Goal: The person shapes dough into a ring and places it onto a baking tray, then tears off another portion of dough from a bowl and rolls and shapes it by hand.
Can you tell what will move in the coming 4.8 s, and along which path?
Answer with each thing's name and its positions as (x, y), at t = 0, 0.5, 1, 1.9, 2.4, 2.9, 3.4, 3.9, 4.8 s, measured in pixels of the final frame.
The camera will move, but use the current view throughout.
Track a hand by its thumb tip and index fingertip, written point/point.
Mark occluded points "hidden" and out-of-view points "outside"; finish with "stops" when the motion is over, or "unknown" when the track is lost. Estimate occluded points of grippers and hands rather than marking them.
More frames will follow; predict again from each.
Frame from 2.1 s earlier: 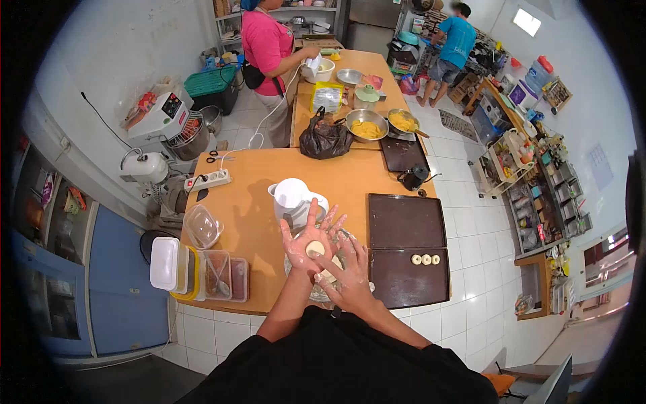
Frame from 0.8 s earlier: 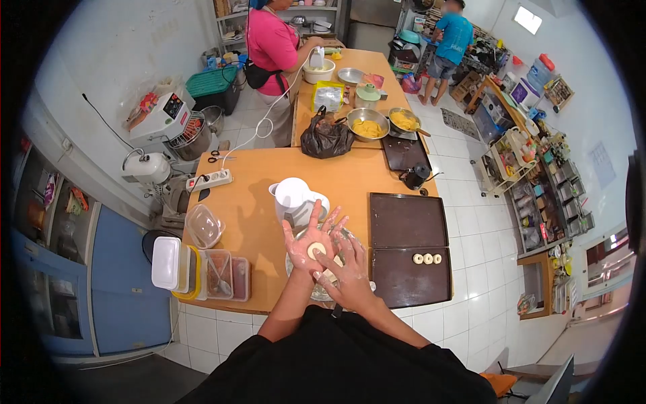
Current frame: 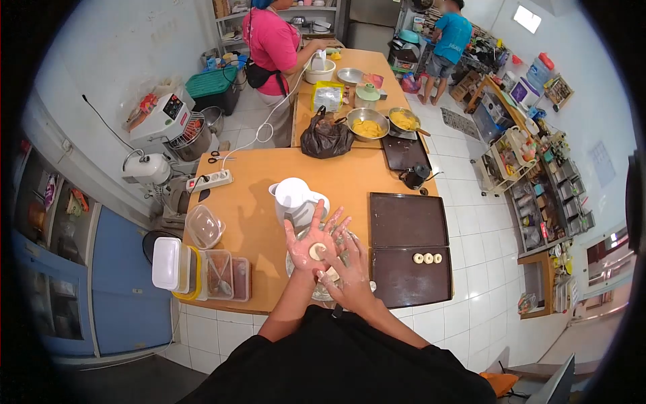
right hand: (322, 270)/(323, 251) (322, 263)/(327, 242) (323, 262)/(323, 242) (330, 261)/(335, 233) (334, 261)/(339, 229) (321, 265)/(331, 243) (320, 260)/(326, 243) (323, 266)/(327, 246) (318, 266)/(318, 248)

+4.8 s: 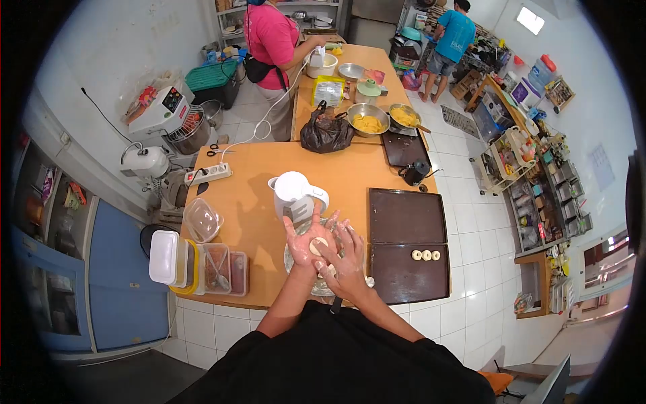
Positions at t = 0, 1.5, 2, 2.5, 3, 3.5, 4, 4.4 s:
left hand: (282, 217)/(321, 199) (278, 215)/(318, 194) (279, 215)/(317, 194) (278, 215)/(317, 193) (279, 214)/(318, 193) (278, 215)/(319, 195) (281, 215)/(325, 198) (297, 211)/(335, 202)
right hand: (318, 261)/(318, 242) (327, 261)/(325, 244) (321, 260)/(321, 240) (326, 262)/(323, 246) (324, 262)/(323, 248) (319, 264)/(322, 247) (328, 258)/(329, 248) (328, 251)/(334, 240)

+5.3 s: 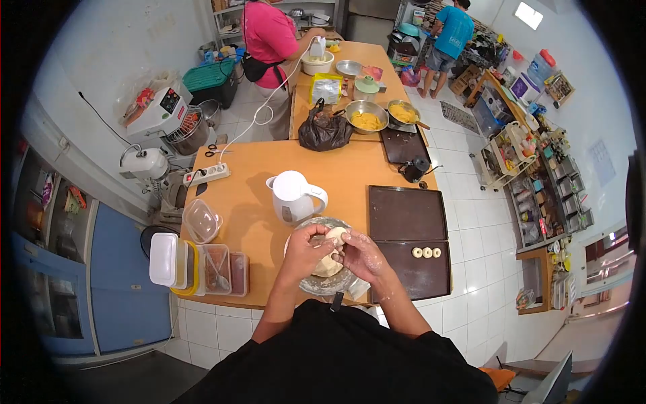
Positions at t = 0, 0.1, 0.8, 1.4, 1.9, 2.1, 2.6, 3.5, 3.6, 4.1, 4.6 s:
left hand: (334, 241)/(333, 233) (332, 240)/(331, 233) (328, 236)/(327, 229) (323, 232)/(323, 226) (332, 237)/(327, 220) (332, 239)/(327, 220) (331, 239)/(331, 224) (326, 234)/(330, 230) (326, 236)/(329, 232) (334, 240)/(334, 242) (329, 231)/(330, 238)
right hand: (346, 234)/(337, 231) (346, 234)/(336, 230) (336, 236)/(335, 233) (337, 233)/(341, 216) (343, 229)/(340, 218) (345, 229)/(338, 221) stops

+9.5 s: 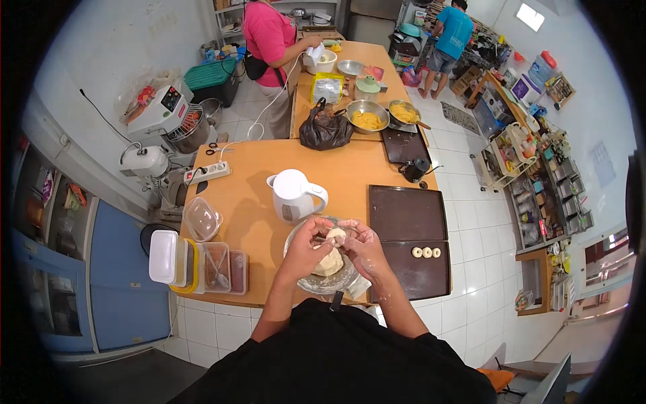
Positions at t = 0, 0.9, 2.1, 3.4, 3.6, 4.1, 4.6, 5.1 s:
left hand: (333, 240)/(330, 224) (333, 238)/(328, 214) (325, 228)/(328, 219) (327, 239)/(328, 236) (325, 235)/(327, 233) (325, 228)/(328, 233) (331, 238)/(327, 221) (329, 236)/(327, 223)

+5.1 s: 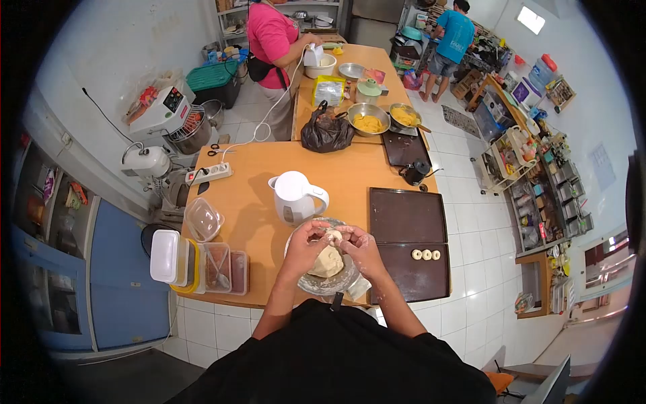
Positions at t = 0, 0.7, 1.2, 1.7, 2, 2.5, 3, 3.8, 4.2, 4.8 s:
small piece of pale dough: (334, 237) (334, 238) (330, 237) (332, 236) (336, 237) (364, 238) (394, 242) (424, 254) (420, 254) (410, 257)
left hand: (330, 237)/(328, 224) (328, 236)/(327, 223) (326, 236)/(323, 221) (327, 235)/(324, 220) (330, 236)/(328, 223) (359, 236)/(359, 229) (390, 237)/(391, 233) (422, 249)/(424, 246) (419, 250)/(420, 247) (409, 252)/(409, 251)

